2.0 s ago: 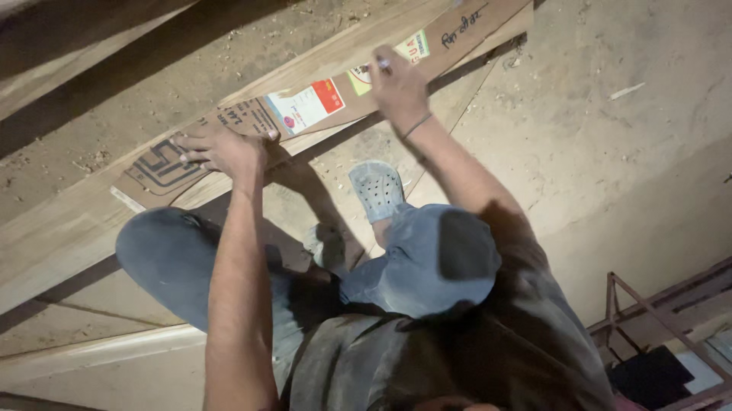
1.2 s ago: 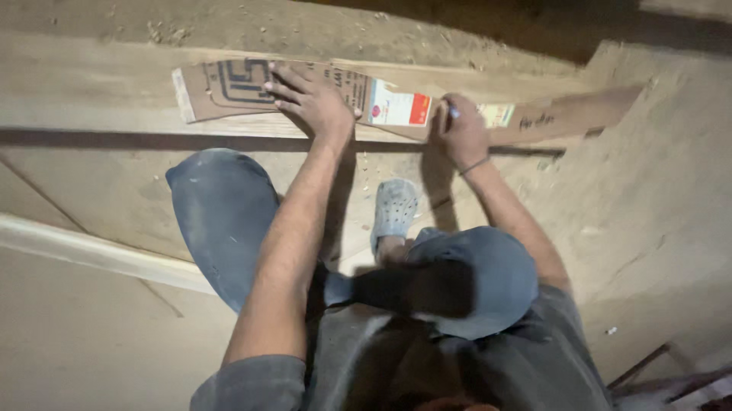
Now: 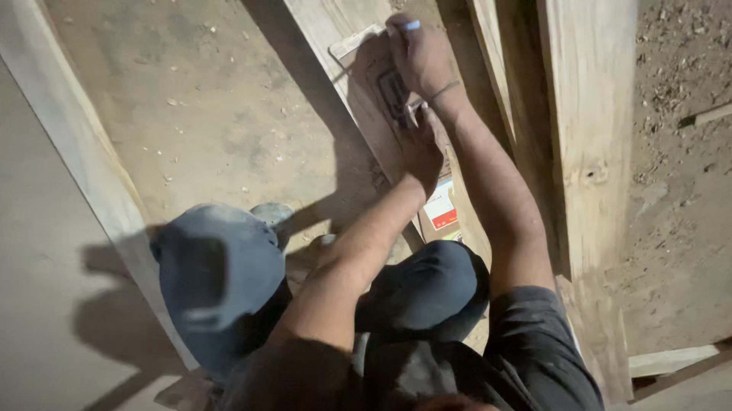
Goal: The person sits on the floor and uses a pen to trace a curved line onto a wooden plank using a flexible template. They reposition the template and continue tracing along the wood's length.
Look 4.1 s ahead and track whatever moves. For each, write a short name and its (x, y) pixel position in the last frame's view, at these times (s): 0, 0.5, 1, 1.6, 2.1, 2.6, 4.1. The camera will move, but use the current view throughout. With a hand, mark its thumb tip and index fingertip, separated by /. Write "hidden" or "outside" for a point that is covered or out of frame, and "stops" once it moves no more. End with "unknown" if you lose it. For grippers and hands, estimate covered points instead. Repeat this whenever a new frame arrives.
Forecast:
blue pen: (409, 25) (347, 36) (399, 13) (347, 36) (415, 29) (387, 74) (375, 100)
right hand: (385, 17)/(385, 11) (323, 34)/(324, 28) (382, 1)/(389, 7) (337, 33)/(341, 33) (395, 23)/(398, 21) (373, 76)/(367, 64) (362, 91)/(359, 81)

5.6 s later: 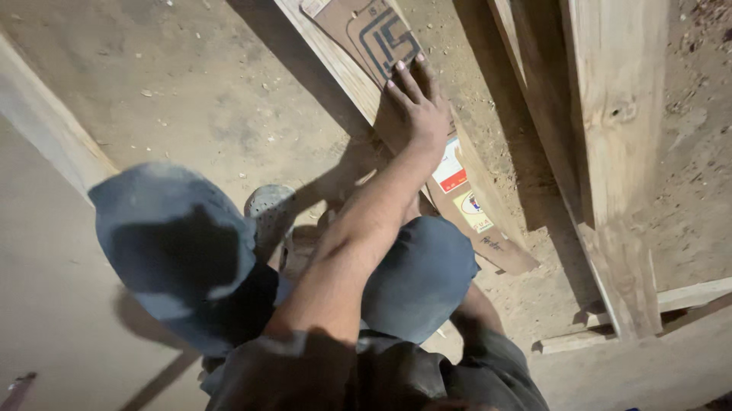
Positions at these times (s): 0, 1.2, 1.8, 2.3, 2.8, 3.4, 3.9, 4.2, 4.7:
curved plywood template: (447, 166) (446, 171) (439, 174) (427, 171) (408, 156) (407, 150) (409, 153) (409, 153) (431, 178)
blue pen: hidden hidden (428, 233) (435, 247) (443, 269) (433, 259) (467, 277) (471, 274) (456, 230)
left hand: (435, 108)/(430, 76) (426, 100)/(427, 68) (417, 100)/(415, 66) (396, 140)/(404, 77) (385, 112)/(398, 65) (377, 117)/(395, 61) (387, 118)/(398, 63) (389, 108)/(399, 61) (396, 120)/(404, 75)
right hand: (404, 171)/(403, 162) (392, 172)/(408, 156) (428, 218)/(436, 209) (437, 235)/(445, 229) (448, 260)/(454, 256) (439, 252)/(446, 248) (470, 272)/(474, 269) (478, 265)/(484, 268) (439, 217)/(472, 228)

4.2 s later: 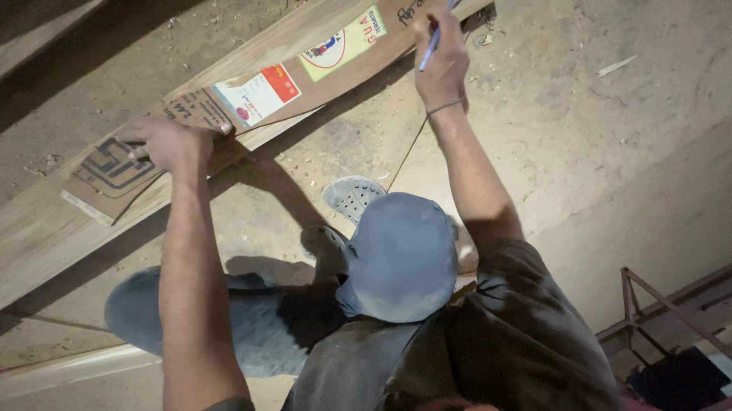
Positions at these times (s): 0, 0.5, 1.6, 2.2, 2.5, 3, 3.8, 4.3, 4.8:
curved plywood template: (263, 94) (264, 96) (274, 93) (279, 81) stops
blue pen: (432, 43) (334, 72) (339, 51) (430, 115) outside outside (418, 78) outside (451, 46)
left hand: (194, 125)/(134, 118) (199, 126)/(141, 118) (406, 48)/(431, 29) (413, 23)/outside (413, 26)/outside (405, 33)/(435, 11) (410, 24)/outside (406, 27)/(417, 13) (416, 23)/outside
right hand: (418, 28)/(431, 12) (311, 97)/(333, 46) (323, 87)/(322, 57) (412, 86)/(409, 71) outside outside (411, 64)/(417, 59) outside (451, 28)/(452, 18)

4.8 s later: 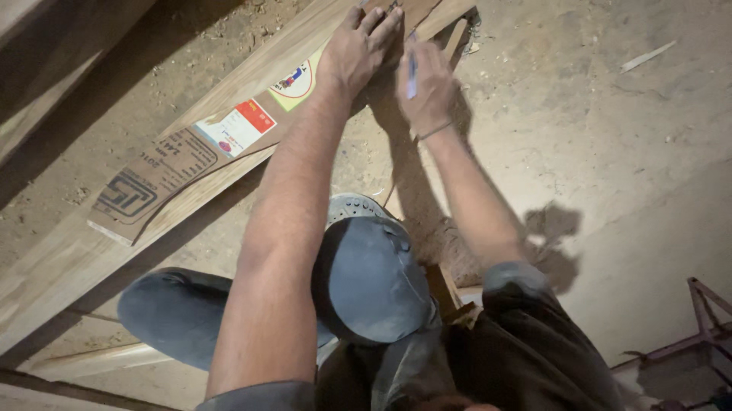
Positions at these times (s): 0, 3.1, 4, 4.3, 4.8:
blue pen: (412, 73) (410, 64) (393, 105) (329, 171) (328, 165)
left hand: (374, 53)/(398, 19) (385, 57)/(396, 30) (297, 130)/(303, 119) (310, 128)/(320, 109) (308, 128)/(321, 104)
right hand: (409, 55)/(409, 45) (397, 67)/(402, 43) (376, 89)/(374, 74) (311, 165)/(308, 149) (306, 162)/(313, 150)

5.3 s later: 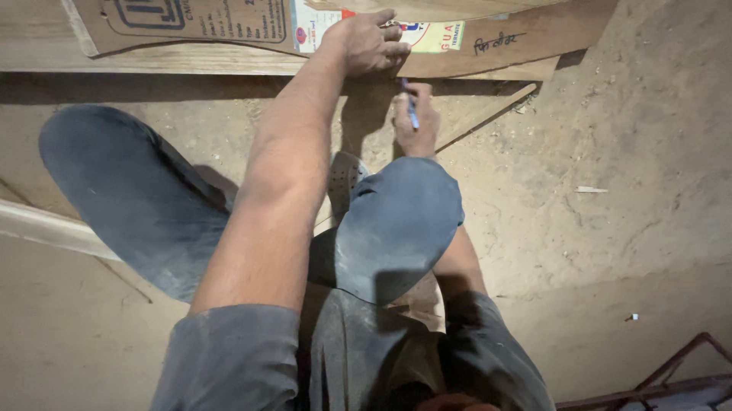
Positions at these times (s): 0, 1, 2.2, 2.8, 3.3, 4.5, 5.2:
curved plywood template: (321, 25) (292, 30) (250, 20) (262, 22) (259, 25) (244, 35) (252, 12)
blue pen: (411, 107) (513, 139) (24, 21) (36, 33) (26, 12) (10, 26) outside
left hand: (382, 64)/(397, 58) (355, 22)/(352, 3) outside outside outside outside (160, 2)/outside
right hand: (402, 97)/(407, 89) (505, 117)/(509, 101) (26, 45)/(25, 43) (28, 47)/(24, 48) (27, 33)/(15, 34) (8, 46)/(6, 43) (285, 35)/outside

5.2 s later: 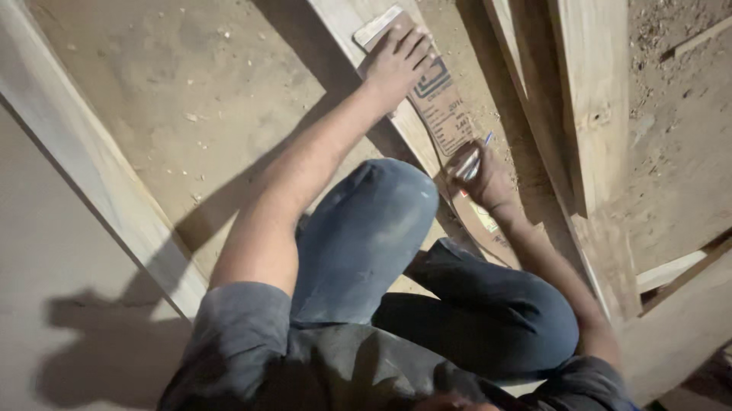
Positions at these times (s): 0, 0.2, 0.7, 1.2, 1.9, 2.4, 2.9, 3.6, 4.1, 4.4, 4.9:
curved plywood template: (460, 160) (459, 169) (523, 109) (211, 60) (254, 27) outside outside outside outside outside outside
blue pen: (474, 158) (469, 179) (595, 172) (449, 88) (406, 57) (509, 65) outside outside outside outside outside
left hand: (408, 87)/(439, 43) (384, 114)/(430, 69) (352, 68)/outside (234, 39)/(199, 8) (282, 47)/outside (471, 28)/outside outside outside outside outside outside
right hand: (451, 177)/(472, 139) (442, 186)/(474, 155) (521, 165)/(609, 163) (440, 73)/(418, 71) (404, 52)/(392, 42) (514, 70)/(490, 44) outside outside outside outside outside

